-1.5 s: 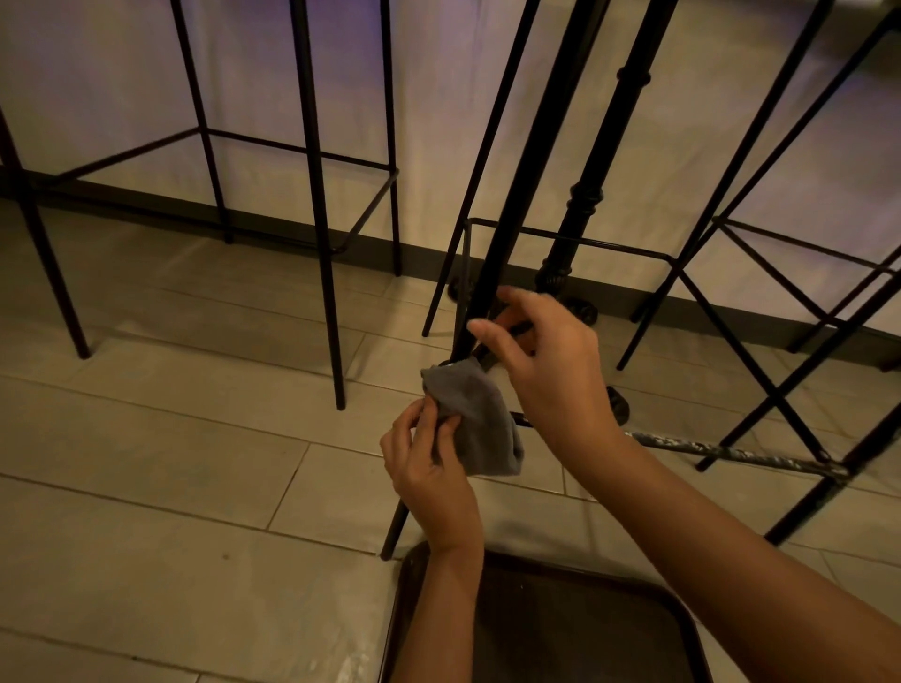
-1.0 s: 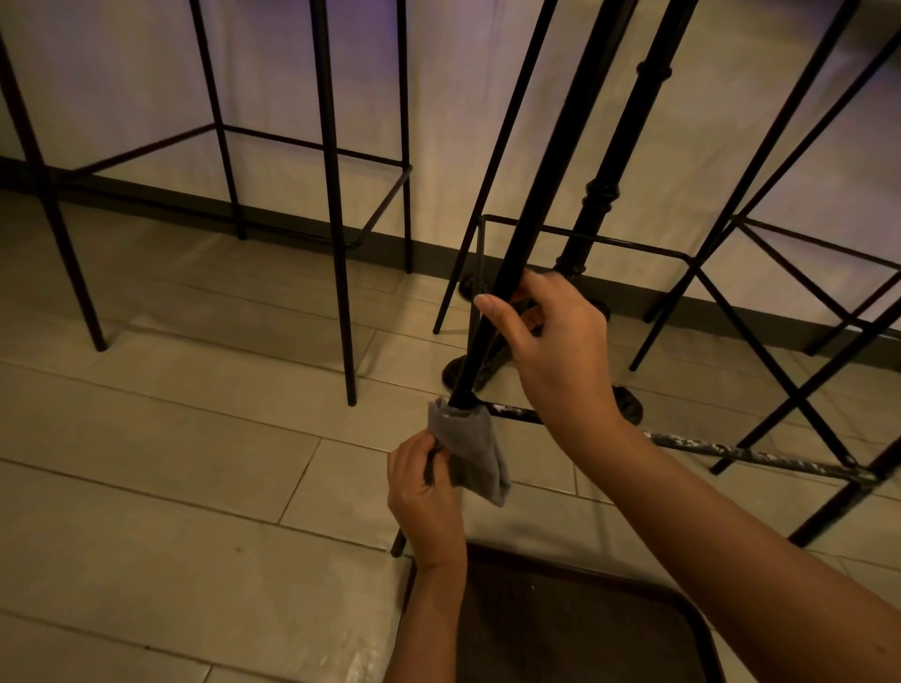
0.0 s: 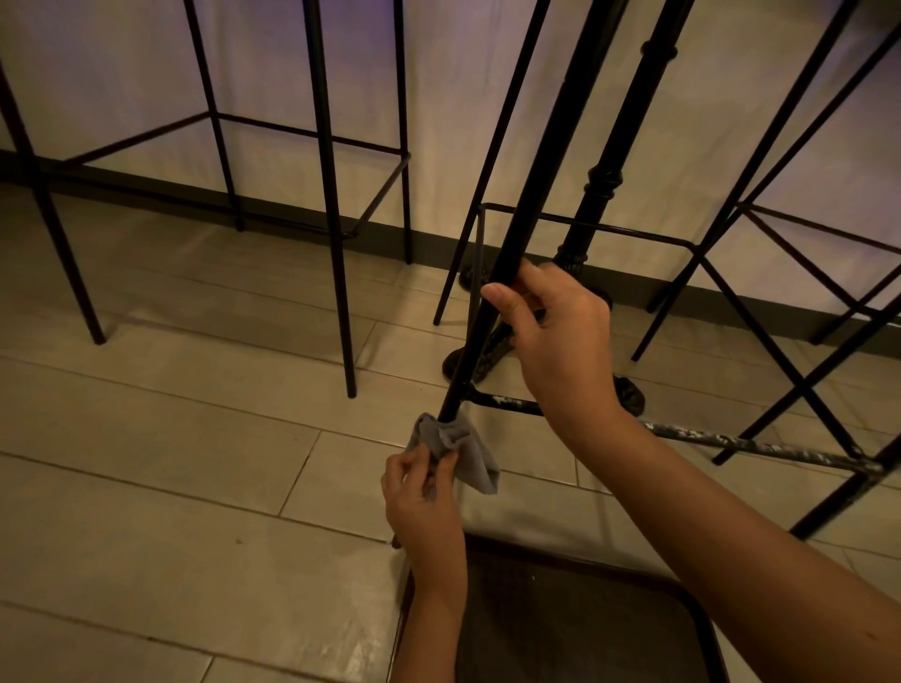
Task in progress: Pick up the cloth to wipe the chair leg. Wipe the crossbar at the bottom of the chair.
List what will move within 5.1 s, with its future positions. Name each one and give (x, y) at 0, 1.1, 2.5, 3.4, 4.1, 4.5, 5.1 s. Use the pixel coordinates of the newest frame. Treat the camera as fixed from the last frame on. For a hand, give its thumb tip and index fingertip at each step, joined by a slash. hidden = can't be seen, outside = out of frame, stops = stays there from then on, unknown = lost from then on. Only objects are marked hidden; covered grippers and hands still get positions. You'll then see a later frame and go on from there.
gray cleaning cloth: (456, 449) (442, 488) (509, 410) (472, 410) (518, 416) (556, 421) (551, 423)
left hand: (452, 451)/(445, 440) (426, 486)/(428, 483) (486, 404)/(508, 396) (489, 325)/(478, 265) (493, 327)/(474, 271) (486, 328)/(480, 276) (484, 330)/(472, 279)
right hand: (487, 282)/(490, 264) (489, 282)/(492, 260) (502, 433)/(506, 375) (472, 462)/(479, 413) (509, 476)/(520, 416) (552, 470)/(563, 421) (545, 485)/(547, 405)

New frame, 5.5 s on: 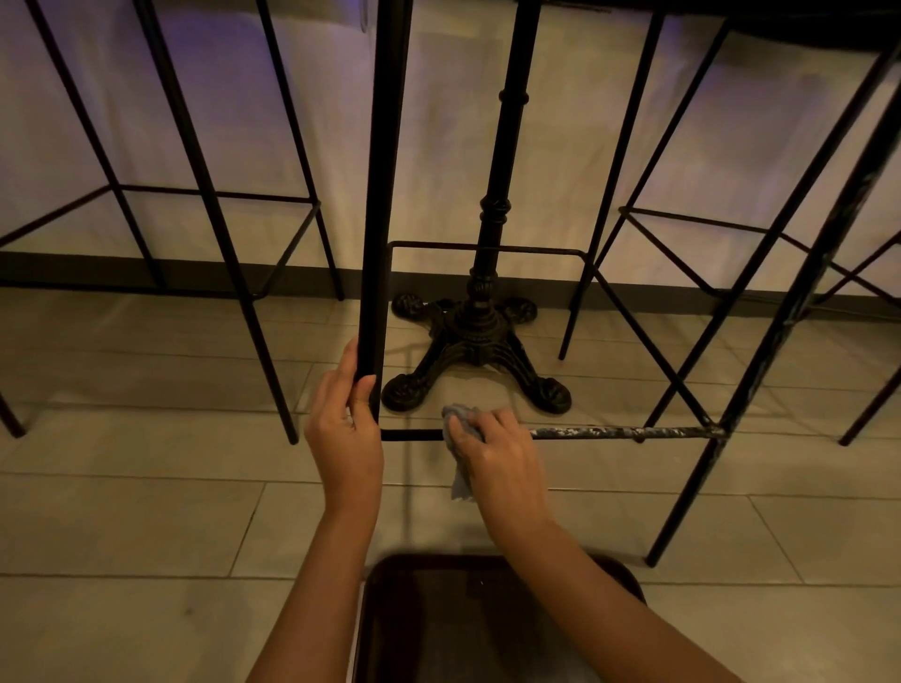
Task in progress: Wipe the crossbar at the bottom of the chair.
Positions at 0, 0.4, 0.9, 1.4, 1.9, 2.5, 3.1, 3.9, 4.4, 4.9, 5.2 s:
gray cleaning cloth: (459, 445) (497, 454) (494, 451) (506, 452) (530, 452) (542, 453) (563, 452) (597, 442) (595, 443) (607, 442) (619, 441)
left hand: (370, 379)/(347, 337) (369, 381)/(345, 337) (390, 392)/(349, 347) (472, 444)/(468, 414) (471, 438)/(476, 426) (471, 442)/(474, 427) (472, 441)/(477, 426) (471, 439)/(476, 429) (531, 448)/(529, 429) (553, 437)/(555, 430) (549, 435)/(554, 429)
right hand: (461, 490)/(454, 424) (497, 448)/(497, 416) (489, 443)/(489, 416) (503, 450)/(504, 420) (531, 442)/(531, 418) (539, 433)/(537, 415) (568, 431)/(556, 413) (597, 444)/(598, 426) (598, 444)/(600, 427) (608, 442)/(608, 426) (620, 440)/(621, 426)

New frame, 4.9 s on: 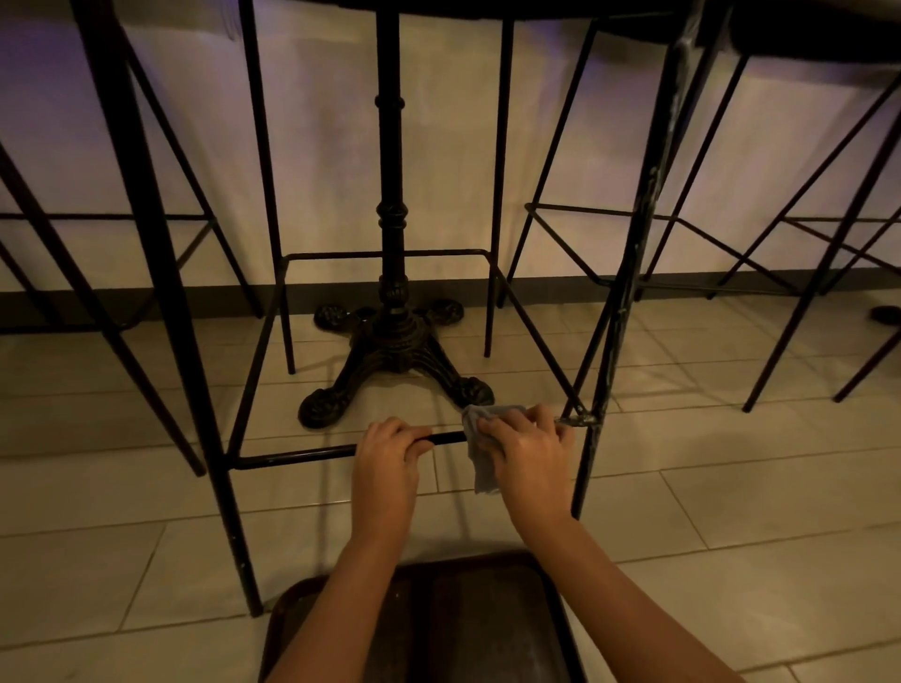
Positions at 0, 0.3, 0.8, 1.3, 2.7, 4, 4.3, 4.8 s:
gray cleaning cloth: (483, 442) (495, 440) (499, 438) (506, 437) (546, 434) (552, 434) stops
left hand: (428, 444)/(430, 436) (425, 443)/(429, 435) (425, 443)/(429, 435) (424, 443)/(429, 436) (424, 441)/(428, 437) (423, 443)/(426, 437) (432, 446)/(434, 436) (488, 428)/(487, 420)
right hand: (485, 443)/(482, 426) (497, 439)/(495, 425) (501, 445)/(500, 427) (507, 438)/(505, 426) (551, 449)/(548, 422) (557, 461)/(561, 429) (554, 456)/(561, 420) (558, 484)/(571, 441)

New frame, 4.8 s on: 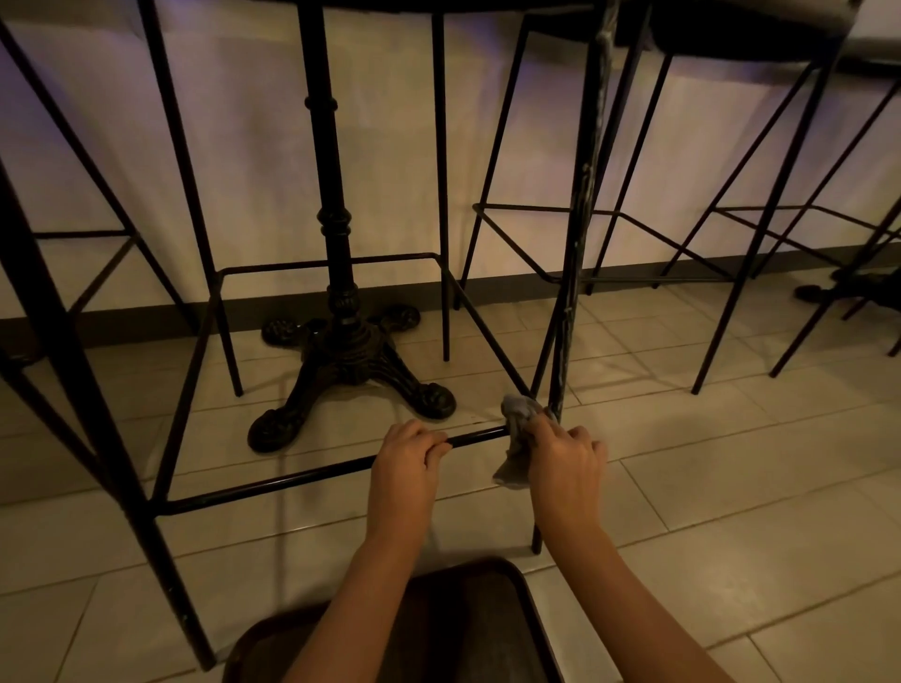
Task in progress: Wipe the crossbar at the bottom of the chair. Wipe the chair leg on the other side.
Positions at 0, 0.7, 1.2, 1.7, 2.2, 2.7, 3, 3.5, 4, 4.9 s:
gray cleaning cloth: (517, 439) (527, 477) (540, 429) (594, 367) (623, 291) (607, 113) (621, 102) (624, 62) (614, 57) (614, 115)
left hand: (446, 438)/(445, 430) (445, 439)/(446, 433) (520, 382)/(521, 373) (580, 309)/(584, 307) (629, 259)/(660, 197) (631, 19)/(612, 13) (627, 43)/(598, 31) outside/(606, 2) (629, 52)/outside (619, 97)/(612, 44)
right hand: (521, 489)/(531, 443) (544, 515)/(543, 478) (555, 415)/(557, 401) (619, 334)/(626, 309) (644, 246)/(638, 229) (597, 266)/(617, 221) (571, 256)/(605, 207) (567, 243)/(600, 201) (571, 246)/(608, 191) (574, 258)/(597, 205)

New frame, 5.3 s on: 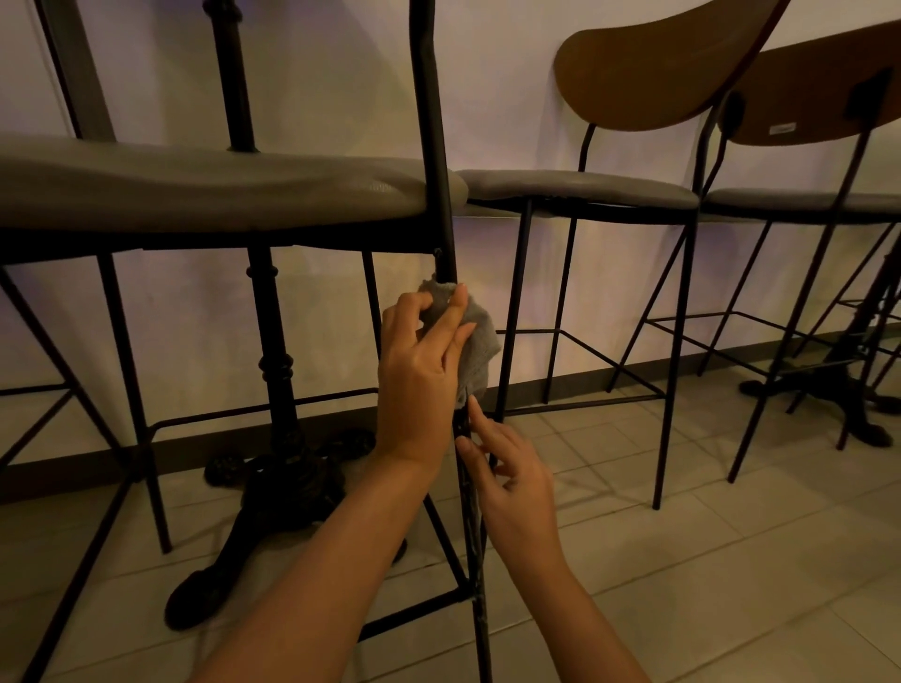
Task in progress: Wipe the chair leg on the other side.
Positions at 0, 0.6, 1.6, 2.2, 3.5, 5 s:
gray cleaning cloth: (469, 338) (469, 321) (476, 392) (479, 401) (483, 423) (476, 436)
left hand: (467, 327)/(454, 283) (465, 310)/(452, 265) (472, 384)/(465, 346) (473, 387)/(446, 334) (472, 404)/(446, 368) (470, 403)/(459, 375)
right hand: (462, 441)/(469, 396) (463, 445)/(470, 397) (498, 352)/(513, 297) (453, 291)/(472, 228) (453, 294)/(469, 231) (481, 462)/(492, 419)

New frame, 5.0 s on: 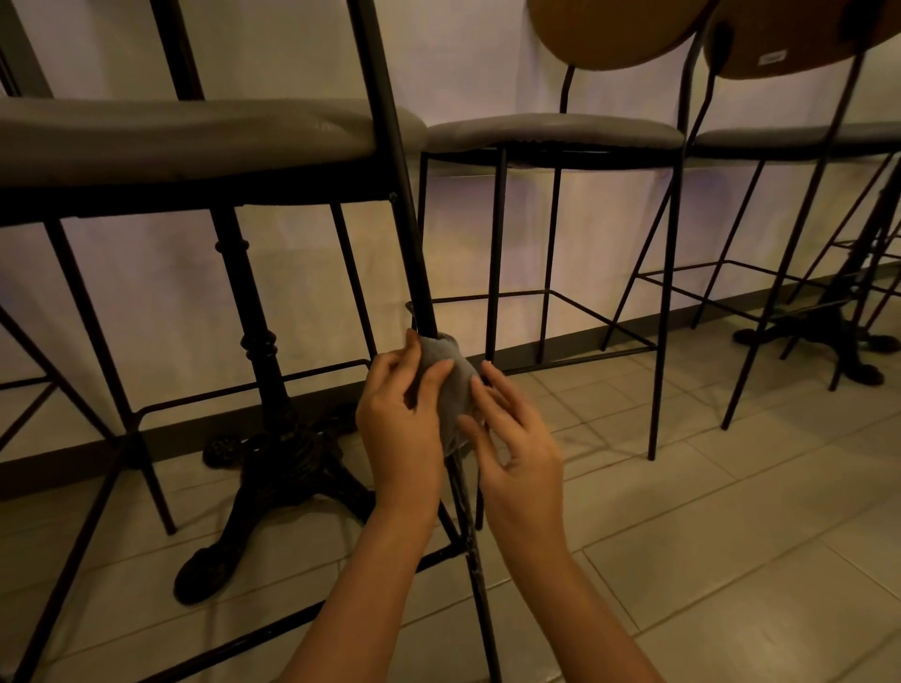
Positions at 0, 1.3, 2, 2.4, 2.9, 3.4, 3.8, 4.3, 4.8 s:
gray cleaning cloth: (450, 391) (421, 423) (429, 478) (423, 455) (417, 456) (415, 455) (418, 424) (429, 493) (431, 490)
left hand: (442, 358)/(429, 330) (427, 294)/(386, 228) (427, 292)/(389, 231) (427, 292)/(389, 236) (425, 293)/(390, 240) stops
right hand: (458, 417)/(467, 373) (439, 402)/(444, 375) (452, 438)/(440, 433) (453, 415)/(446, 399) (441, 409)/(447, 382) (446, 406)/(439, 417) (433, 362)/(434, 372) (457, 447)/(447, 442) (459, 443)/(446, 438)

